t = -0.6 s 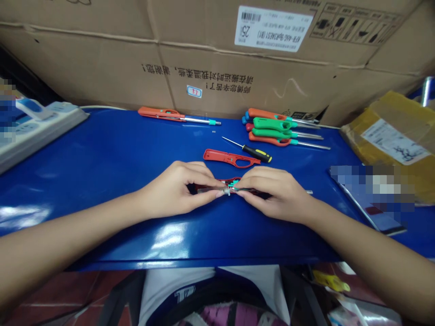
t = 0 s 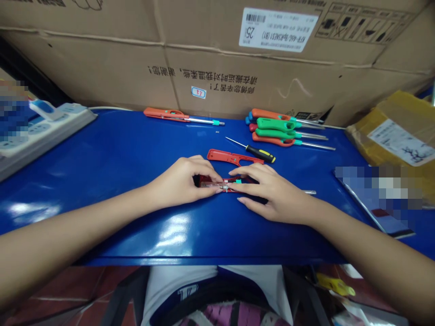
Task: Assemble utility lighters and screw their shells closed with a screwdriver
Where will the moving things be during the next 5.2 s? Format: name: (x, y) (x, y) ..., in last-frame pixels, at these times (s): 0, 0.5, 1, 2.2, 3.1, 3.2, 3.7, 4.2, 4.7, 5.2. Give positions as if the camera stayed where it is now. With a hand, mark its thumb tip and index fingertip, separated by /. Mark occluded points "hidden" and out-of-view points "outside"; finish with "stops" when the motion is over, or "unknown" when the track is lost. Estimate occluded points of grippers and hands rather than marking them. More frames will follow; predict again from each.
red lighter shell cover: (233, 158) (233, 158) (233, 158) (233, 158) (237, 180) (236, 181) (233, 185) (231, 184) (235, 174) (232, 179)
left hand: (221, 190)/(225, 184) (219, 185)/(221, 187) (218, 191)/(236, 183) (219, 190)/(238, 183) (217, 189)/(223, 174) (217, 191)/(224, 176) (214, 192)/(220, 181) (211, 191)/(216, 181) (219, 181)/(216, 177) (226, 167)/(222, 179)
right hand: (243, 199)/(227, 190) (240, 208)/(224, 190) (258, 188)/(257, 186) (259, 169)/(253, 168) (250, 191)/(242, 170) (250, 191)/(242, 175) (245, 193)/(237, 178) (243, 191)/(236, 177) (253, 179)/(245, 176) (243, 195)/(235, 171)

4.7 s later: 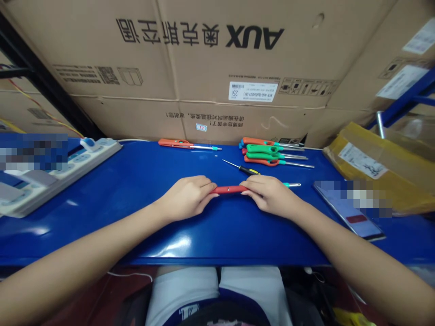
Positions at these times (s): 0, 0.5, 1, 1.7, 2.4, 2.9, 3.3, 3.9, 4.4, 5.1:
red utility lighter body with metal nozzle: (232, 190) (232, 193) (229, 193) (233, 189) (234, 192) (233, 195) (236, 195) (242, 204) stops
red lighter shell cover: (229, 188) (226, 191) (225, 191) (229, 188) (231, 191) (228, 194) (232, 195) (238, 203) stops
black and yellow screwdriver: (245, 169) (245, 169) (245, 169) (245, 169) (247, 170) (240, 169) (242, 167) (262, 163) (259, 170) (253, 168)
tiny metal screw: hidden hidden hidden hidden hidden hidden hidden (234, 187) (220, 190) (221, 189)
left hand: (217, 194)/(215, 192) (222, 183)/(219, 193) (221, 197)/(227, 188) (216, 188)/(222, 183) (219, 194)/(231, 188) (215, 201)/(224, 190) (222, 206)/(227, 190) (228, 214)/(231, 198) (219, 192)/(223, 192) (222, 193)/(222, 193)
right hand: (243, 192)/(237, 190) (235, 204)/(229, 186) (238, 198)/(228, 187) (245, 194)/(249, 198) (251, 176)/(248, 169) (244, 174)/(243, 170) (244, 170)/(245, 168) (274, 147)/(271, 157) (269, 151)/(269, 160) (267, 154)/(260, 161)

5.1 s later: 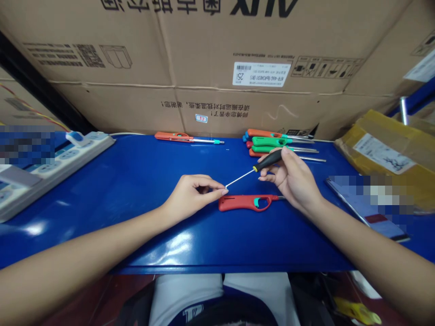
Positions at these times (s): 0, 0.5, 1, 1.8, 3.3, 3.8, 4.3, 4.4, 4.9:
black and yellow screwdriver: (263, 164) (262, 163) (262, 163) (264, 161) (242, 174) (241, 177) (236, 183) (236, 182) (238, 176)
tiny metal screw: (226, 187) (224, 186) (224, 184) (224, 184) (218, 203) (217, 203) hidden hidden hidden
left hand: (227, 192)/(226, 192) (227, 190)/(226, 191) (225, 187)/(225, 185) (227, 189)/(226, 186) (230, 216)/(233, 199) stops
right hand: (281, 146)/(271, 155) (279, 148)/(270, 156) (280, 148)/(270, 156) (271, 155)/(275, 147) (233, 171)/(243, 151) (231, 179)/(238, 158) (229, 188)/(233, 165) (229, 186)/(232, 164) (227, 181)/(233, 157)

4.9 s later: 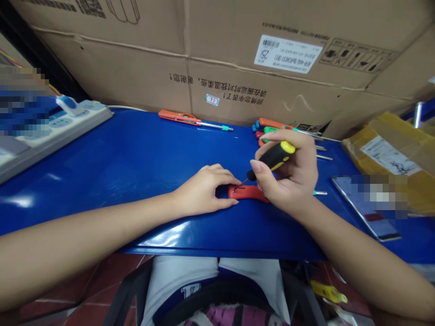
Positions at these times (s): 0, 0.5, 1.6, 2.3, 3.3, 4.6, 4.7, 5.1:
black and yellow screwdriver: (268, 161) (260, 158) (265, 165) (267, 169) (262, 164) (262, 166) (262, 164) (259, 167)
right hand: (248, 167)/(263, 140) (261, 162)/(259, 119) (269, 164)/(256, 134) (260, 174)/(253, 146) (259, 168)/(252, 139) (265, 169)/(252, 139) (270, 167)/(254, 135) (264, 172)/(249, 140)

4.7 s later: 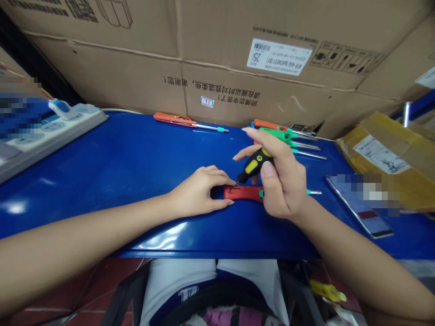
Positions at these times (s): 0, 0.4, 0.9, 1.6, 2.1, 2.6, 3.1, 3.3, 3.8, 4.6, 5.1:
red utility lighter body with metal nozzle: (252, 193) (251, 193) (247, 194) (245, 194) (252, 193) (247, 193) (247, 194) (251, 194) (251, 192) (229, 165) (231, 172)
red lighter shell cover: (249, 193) (248, 193) (245, 193) (243, 193) (248, 193) (246, 192) (245, 193) (248, 193) (247, 191) (223, 165) (224, 172)
black and yellow screwdriver: (253, 165) (249, 168) (251, 173) (252, 172) (248, 163) (246, 168) (254, 171) (248, 166) (259, 159) (299, 157) (271, 181)
left hand: (234, 202)/(237, 190) (233, 202)/(236, 191) (233, 201)/(236, 191) (232, 201)/(234, 193) (233, 201)/(236, 190) (233, 201)/(235, 192) (232, 202)/(236, 191) (232, 202)/(236, 190) (228, 199)/(236, 186) (222, 172)/(221, 170) (229, 173)/(221, 179)
right hand: (261, 168)/(244, 137) (255, 173)/(238, 141) (245, 178)/(234, 153) (243, 178)/(235, 157) (255, 169)/(236, 142) (248, 171)/(236, 149) (240, 175)/(238, 159) (255, 168)/(234, 147) (247, 159)/(255, 145) (283, 164)/(277, 158) (264, 177)/(258, 178)

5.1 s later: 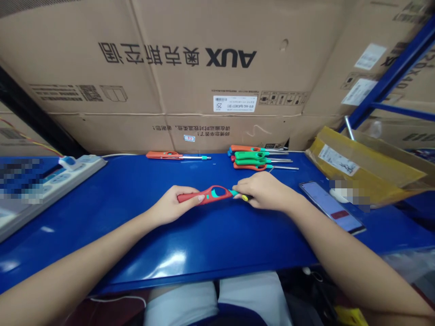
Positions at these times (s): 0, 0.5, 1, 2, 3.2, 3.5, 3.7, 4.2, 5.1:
red utility lighter body with metal nozzle: (211, 195) (209, 199) (206, 196) (251, 148) (250, 147) (250, 147) (250, 147) (250, 147) hidden
red lighter shell cover: (205, 196) (204, 200) (202, 197) (249, 147) (247, 147) (247, 147) (247, 147) (247, 147) hidden
black and yellow screwdriver: (247, 197) (247, 202) (245, 204) (234, 200) (236, 198) (239, 190) (243, 184) stops
orange utility lighter: (173, 156) (173, 156) (173, 156) (173, 156) (173, 158) (164, 172) (159, 195) (223, 221) (220, 208)
left hand: (207, 196)/(204, 203) (203, 204)/(201, 209) (203, 196)/(196, 208) (242, 151)/(246, 144) (180, 160)/(179, 160) (173, 174)/(172, 174) (177, 195)/(175, 193) (224, 236)/(234, 206) (217, 221)/(216, 203)
right hand: (240, 195)/(238, 196) (241, 201)/(238, 204) (241, 200)/(234, 198) (222, 206)/(230, 204) (223, 203)/(232, 202) (229, 193)/(238, 196) (235, 186)/(241, 189) (242, 187)/(237, 186) (232, 214)/(238, 209)

